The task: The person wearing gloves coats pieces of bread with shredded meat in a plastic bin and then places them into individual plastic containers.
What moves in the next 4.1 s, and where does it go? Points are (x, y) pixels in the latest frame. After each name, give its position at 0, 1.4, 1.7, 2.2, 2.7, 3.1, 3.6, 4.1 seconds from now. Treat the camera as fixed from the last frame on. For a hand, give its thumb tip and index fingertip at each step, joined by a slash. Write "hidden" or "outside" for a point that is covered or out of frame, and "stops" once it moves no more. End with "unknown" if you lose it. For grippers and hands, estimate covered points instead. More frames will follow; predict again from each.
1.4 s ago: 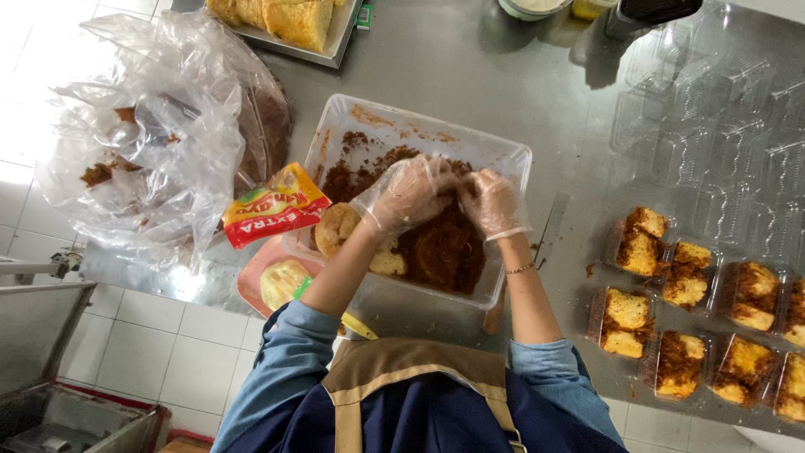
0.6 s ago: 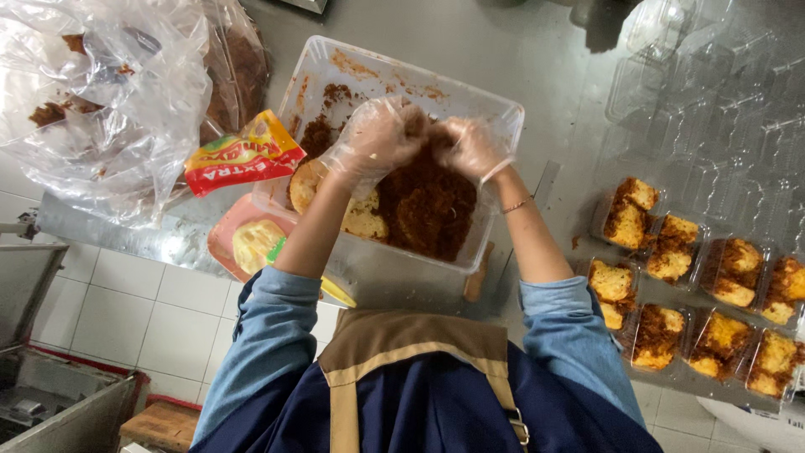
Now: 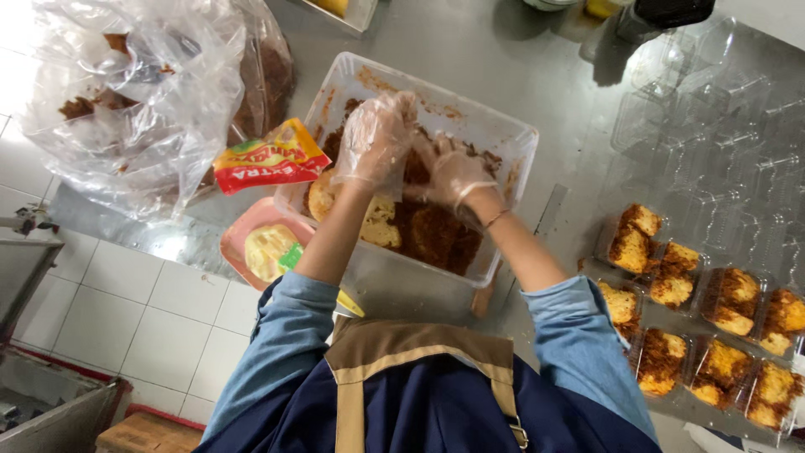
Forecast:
meat-coated bread piece: (415, 164) (448, 134) (427, 141) (408, 132) (429, 122) (435, 140) (441, 145) (435, 140)
left hand: (408, 120)/(407, 114) (396, 94)/(436, 109) (418, 105)/(438, 111) (386, 92)/(415, 94) (422, 82)/(412, 93) (415, 97)/(455, 112) (438, 109)/(435, 113) (431, 107)/(449, 115)
right hand: (398, 191)/(404, 118) (468, 112)/(447, 109) (456, 108)/(461, 115) (426, 189)/(439, 181) (477, 127)/(481, 117) (454, 138)/(461, 119) (452, 122)/(464, 118) (438, 141)/(442, 121)

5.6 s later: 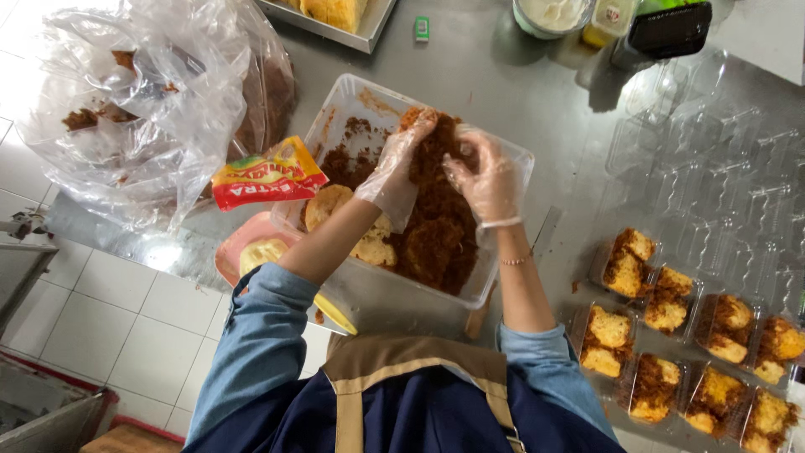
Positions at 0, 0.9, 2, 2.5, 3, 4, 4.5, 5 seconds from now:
meat-coated bread piece: (430, 143) (424, 150) (429, 145) (435, 152) (454, 146) (452, 156) (422, 135) (393, 107)
left hand: (426, 118)/(441, 118) (425, 131)/(443, 128) (395, 104)/(394, 105) (431, 121)/(452, 131) (399, 158)/(430, 113) (454, 134)/(455, 124) (419, 111)/(411, 104) (382, 102)/(362, 91)
right hand: (448, 154)/(459, 135) (440, 128)/(442, 121) (439, 135)/(448, 114) (463, 146)/(460, 133) (451, 157)/(470, 123) (468, 155)/(479, 128) (449, 154)/(457, 121) (418, 157)/(416, 147)

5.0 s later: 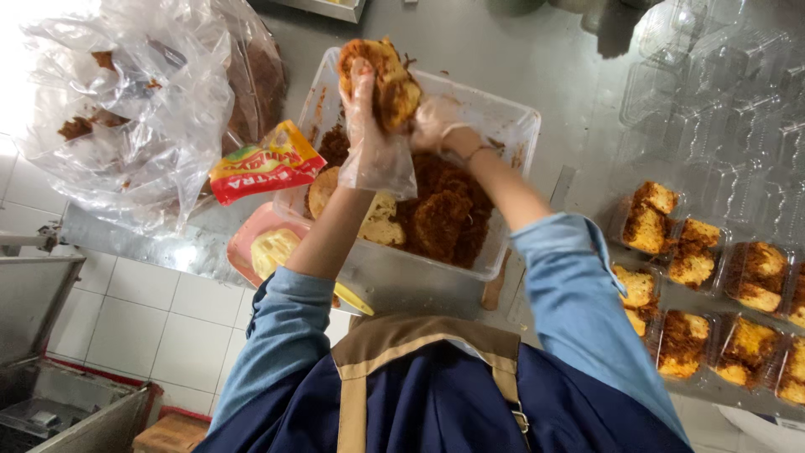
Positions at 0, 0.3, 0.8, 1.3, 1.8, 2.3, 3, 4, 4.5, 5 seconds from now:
meat-coated bread piece: (382, 86) (390, 96) (414, 105) (406, 109) (425, 113) (419, 110) (421, 109) (452, 110) (453, 125) (431, 119)
left hand: (369, 82)/(350, 72) (370, 91)/(357, 70) (380, 89)/(424, 74) (385, 96)/(419, 89) (409, 97)/(421, 91) (412, 103)/(408, 86) (383, 101)/(430, 101) (402, 104)/(405, 91) (459, 175)/(450, 107) (450, 159)/(400, 95)
right hand: (415, 136)/(412, 125) (401, 162)/(398, 137) (431, 105)/(434, 91) (401, 109)/(400, 96) (422, 91)/(421, 80) (435, 136)/(438, 117) (430, 141)/(427, 132) (501, 100)/(447, 85) (497, 118)/(466, 103) (463, 144)/(465, 94)

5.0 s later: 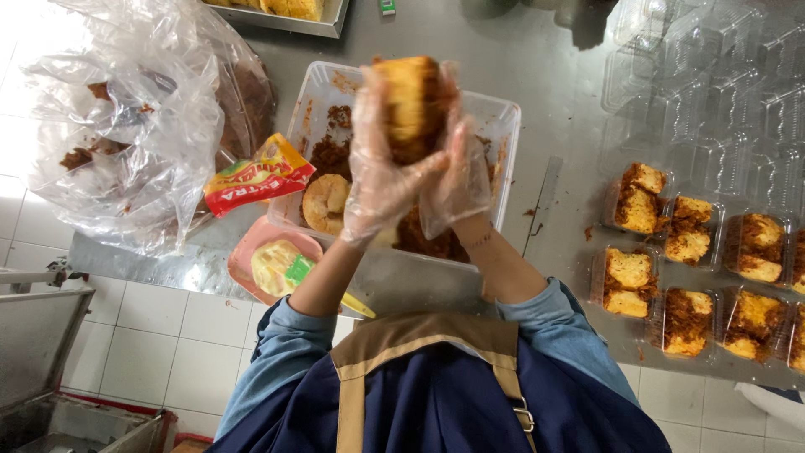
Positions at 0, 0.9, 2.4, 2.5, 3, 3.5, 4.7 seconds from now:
meat-coated bread piece: (410, 108) (517, 119) (651, 121) stops
left hand: (432, 147)/(374, 87) (374, 120)/(358, 95) (394, 134)/(373, 107) (392, 130)/(368, 104) (393, 120)/(373, 83) (407, 196)/(423, 164) (370, 208)/(367, 191)
right hand: (444, 131)/(441, 81) (553, 99)/(536, 79) (705, 18)/outside (707, 14)/outside (690, 42)/(687, 3) (474, 154)/(420, 136) (412, 162)/(379, 126)

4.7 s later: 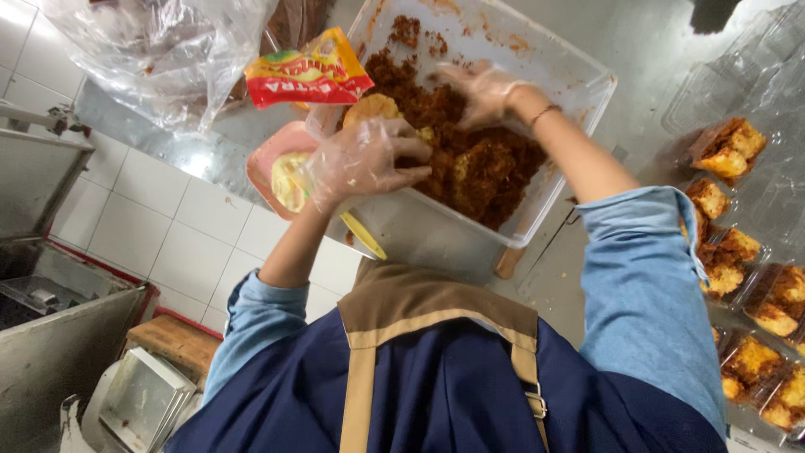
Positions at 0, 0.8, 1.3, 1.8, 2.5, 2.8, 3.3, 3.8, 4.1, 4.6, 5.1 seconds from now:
left hand: (420, 168)/(420, 147) (374, 83)/(384, 49) (380, 145)/(381, 115) (415, 149)/(399, 125) (485, 173)/(482, 173) (480, 164)/(467, 163) (484, 159)/(496, 161) (493, 94)/(515, 62) (486, 95)/(507, 61) (482, 96)/(509, 59) (492, 85)/(514, 46)
right hand: (469, 125)/(444, 73) (376, 120)/(387, 101) (446, 145)/(431, 133) (514, 164)/(508, 132) (520, 179)/(512, 156) (500, 192)/(496, 170) (480, 201)/(479, 170) (488, 187)/(495, 136) (492, 164)/(488, 148) (480, 205)/(473, 195) (471, 188)/(475, 139)

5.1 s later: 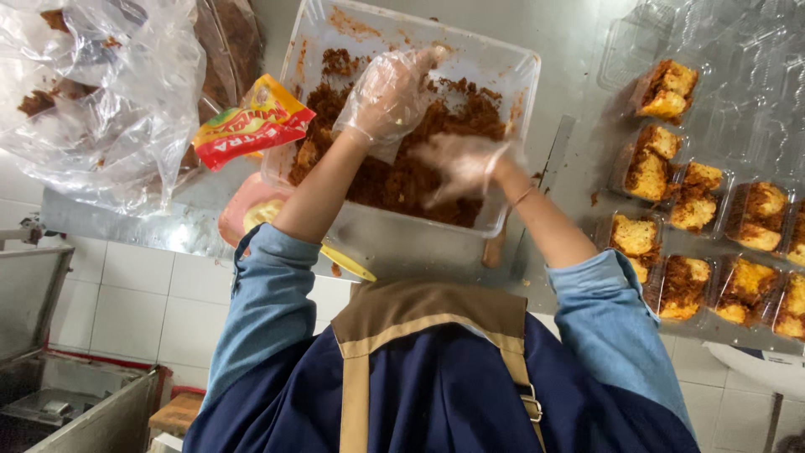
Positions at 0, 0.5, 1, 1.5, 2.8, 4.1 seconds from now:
meat-coated bread piece: (434, 179) (433, 182) (466, 102) (427, 62) (423, 78) (422, 88)
left hand: (420, 93)/(429, 53) (417, 87)/(422, 51) (436, 55)/(456, 67) (381, 27)/(428, 34) (432, 79)/(401, 28) (421, 58)/(405, 49)
right hand: (424, 192)/(416, 146) (457, 195)/(427, 150) (461, 151)/(453, 69) (429, 106)/(482, 21) (457, 65)/(448, 37) (439, 75)/(439, 63)

